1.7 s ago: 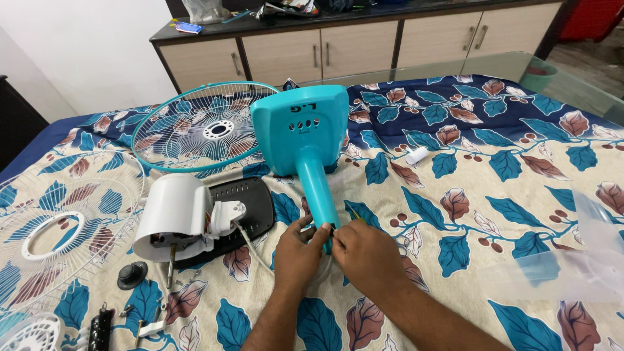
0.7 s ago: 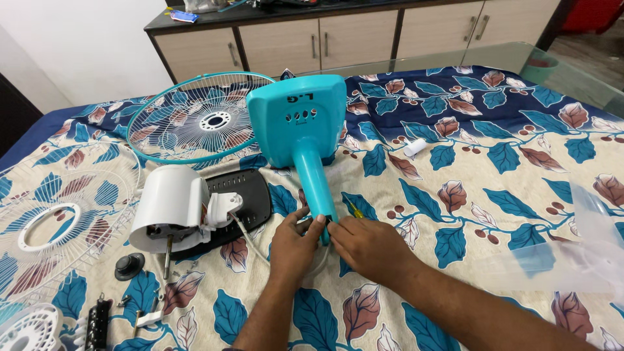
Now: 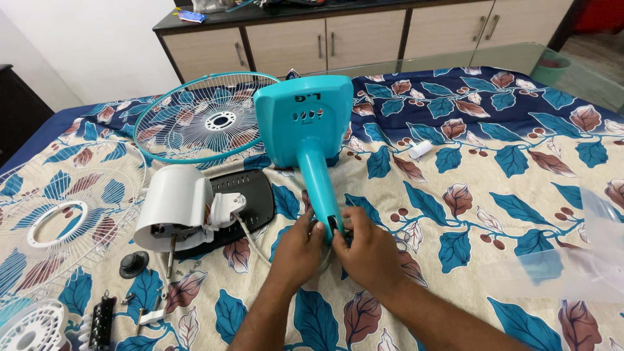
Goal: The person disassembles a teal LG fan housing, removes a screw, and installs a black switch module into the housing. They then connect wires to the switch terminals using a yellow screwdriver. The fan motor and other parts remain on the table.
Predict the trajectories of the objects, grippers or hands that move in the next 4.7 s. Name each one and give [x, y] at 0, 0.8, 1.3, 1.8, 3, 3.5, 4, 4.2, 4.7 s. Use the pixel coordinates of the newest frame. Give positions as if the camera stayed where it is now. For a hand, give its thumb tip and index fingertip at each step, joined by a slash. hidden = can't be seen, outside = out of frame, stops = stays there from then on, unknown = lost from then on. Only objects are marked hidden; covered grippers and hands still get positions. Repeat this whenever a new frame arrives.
teal fan base housing: [309, 144] [301, 144] [303, 135] [301, 135] [310, 145] [310, 141] [377, 153] [399, 166] [409, 171]
grey motor cable: [256, 249] [260, 244] [257, 241] [255, 240] [307, 251] [306, 251] [298, 245] [300, 248] [294, 245]
left hand: [321, 223]/[315, 205] [329, 240]/[305, 224] [323, 228]/[291, 210] [318, 224]/[292, 205] [309, 273]/[289, 240] [298, 268]/[295, 261] [294, 257]/[288, 254] [294, 256]/[288, 252] [287, 233]/[253, 215]
right hand: [336, 232]/[345, 216] [335, 247]/[332, 216] [332, 250]/[335, 215] [329, 254]/[330, 215] [333, 232]/[338, 221] [305, 178]/[322, 184] [333, 185]/[329, 175] [355, 189]/[346, 182] [355, 197]/[343, 190]

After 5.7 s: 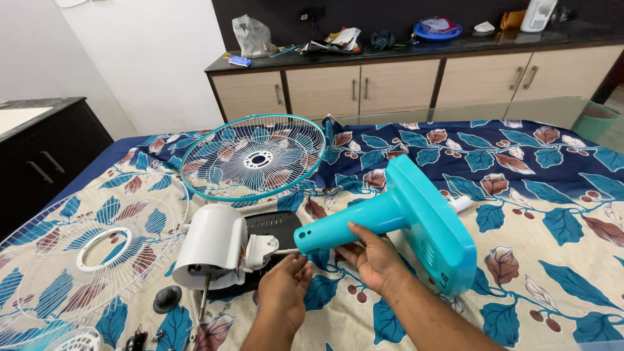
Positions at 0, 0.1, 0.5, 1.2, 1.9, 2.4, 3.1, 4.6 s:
teal fan base housing: [408, 219] [400, 219] [381, 219] [376, 218] [375, 219] [376, 210] [362, 214] [362, 216]
yellow screwdriver: [392, 288] [392, 288] [392, 288] [392, 288] [392, 288] [392, 288] [392, 288] [428, 282]
left hand: [294, 261]/[298, 254] [292, 263]/[298, 254] [234, 263]/[208, 237] [228, 265]/[195, 243] [226, 265]/[194, 245] [225, 267]/[194, 243] [229, 265]/[193, 245] [420, 266]/[367, 224]
right hand: [353, 226]/[349, 225] [346, 226]/[344, 225] [330, 227]/[330, 226] [323, 219]/[323, 217] [319, 222]/[325, 218] [322, 211]/[323, 211] [308, 220]/[308, 218] [432, 282]/[431, 275]

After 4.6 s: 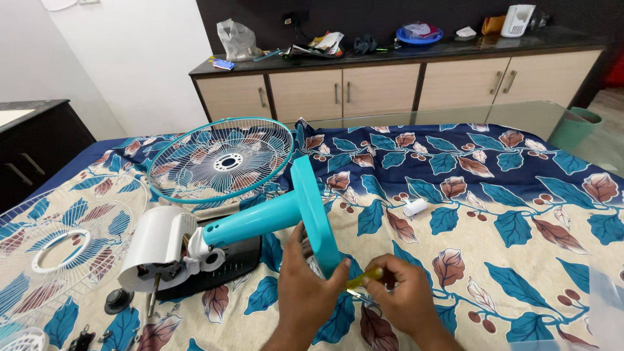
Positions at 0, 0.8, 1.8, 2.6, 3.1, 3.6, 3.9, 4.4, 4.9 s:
teal fan base housing: [297, 214] [288, 251] [258, 279] [266, 279] [265, 283] [271, 279] [283, 279] [380, 286] [385, 261]
white fan motor: [162, 250] [162, 250] [162, 250] [162, 250] [162, 250] [160, 246] [154, 255] [243, 210] [329, 178]
yellow screwdriver: [362, 280] [421, 254] [417, 276] [417, 276] [417, 276] [417, 276] [417, 276] hidden hidden
grey motor cable: hidden [318, 238] [277, 304] [263, 322] [272, 322] stops
left hand: [348, 263]/[301, 222] [288, 322]/[266, 258] outside/[224, 293] outside [124, 291]/[103, 272] [125, 279]/[136, 273] [113, 288]/[125, 278] [209, 226]/[220, 219] [301, 180]/[307, 180]
right hand: [367, 280]/[368, 273] [414, 267]/[423, 237] [302, 340]/[320, 341] outside/[272, 342] [313, 261]/[343, 230] [315, 230]/[305, 238] [320, 229]/[312, 239] [423, 259]/[419, 252] [458, 266]/[447, 258]

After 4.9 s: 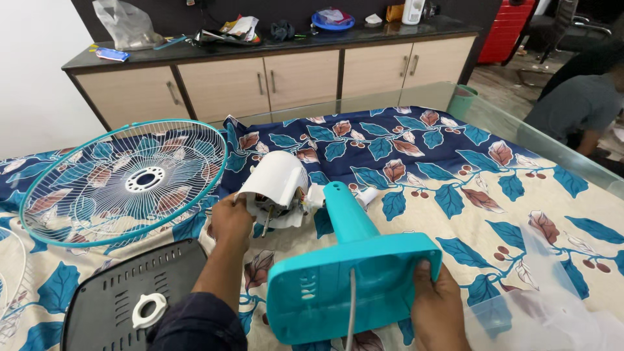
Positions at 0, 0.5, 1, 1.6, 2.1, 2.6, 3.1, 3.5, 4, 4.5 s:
teal fan base housing: [355, 273] [339, 270] [337, 283] stops
grey motor cable: [352, 307] [352, 307] [352, 307] [327, 322] [330, 324] [331, 317] [329, 322] [333, 322] [335, 329] [332, 316]
left hand: [244, 195]/[250, 193] [227, 217]/[217, 198] outside/[193, 348] outside outside outside outside outside outside outside
right hand: [424, 262]/[411, 254] [404, 254]/[393, 255] [334, 346]/[344, 334] outside outside outside outside outside outside outside

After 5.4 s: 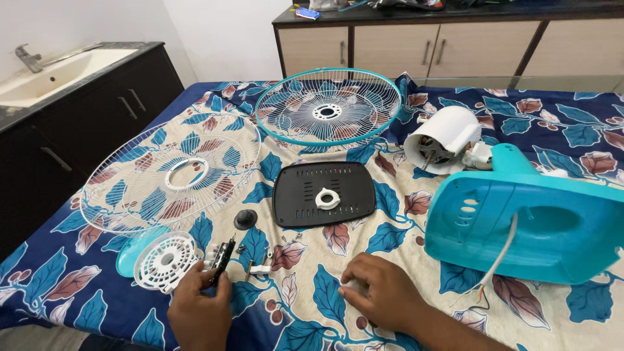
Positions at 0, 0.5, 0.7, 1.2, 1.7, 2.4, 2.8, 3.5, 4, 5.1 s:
black switch module with white buttons: [220, 261] [388, 275] [426, 289] [430, 276] [424, 280] [425, 283] [460, 240] [455, 214] [455, 215] [456, 236]
left hand: [224, 275]/[209, 266] [393, 307]/[393, 296] [445, 323]/[423, 261] [446, 276]/[448, 257] [431, 270]/[439, 254] [425, 275]/[420, 261] [437, 270]/[424, 230] [458, 240]/[430, 189] [462, 237]/[445, 213] [467, 255]/[430, 198]
right hand: [342, 294]/[347, 284] [404, 281]/[394, 274] [443, 289]/[430, 277] [491, 285]/[486, 249] [476, 298]/[479, 259] [474, 306]/[468, 250] [468, 255]/[474, 237] [459, 225]/[478, 222] [461, 225]/[475, 221] [473, 249]/[455, 233]

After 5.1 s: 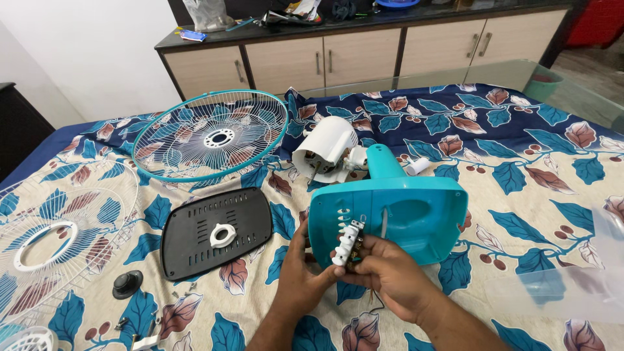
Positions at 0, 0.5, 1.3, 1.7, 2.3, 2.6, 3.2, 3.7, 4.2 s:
black switch module with white buttons: [349, 245] [344, 247] [342, 235] [339, 236] [338, 250] [339, 260] [334, 267] [328, 254] [341, 241]
left hand: [347, 269]/[312, 217] [322, 249]/[313, 218] [337, 247]/[326, 230] [342, 249]/[325, 229] [328, 245]/[313, 222] [331, 256]/[310, 243] [345, 278]/[333, 259] [338, 264]/[323, 248] [323, 263]/[326, 244]
right hand: [355, 260]/[339, 246] [355, 265]/[351, 242] [346, 246]/[351, 218] [340, 250]/[348, 232] [339, 250]/[345, 222] [348, 248]/[349, 237] [358, 255]/[356, 245] [353, 250]/[351, 240] [346, 254]/[344, 242]

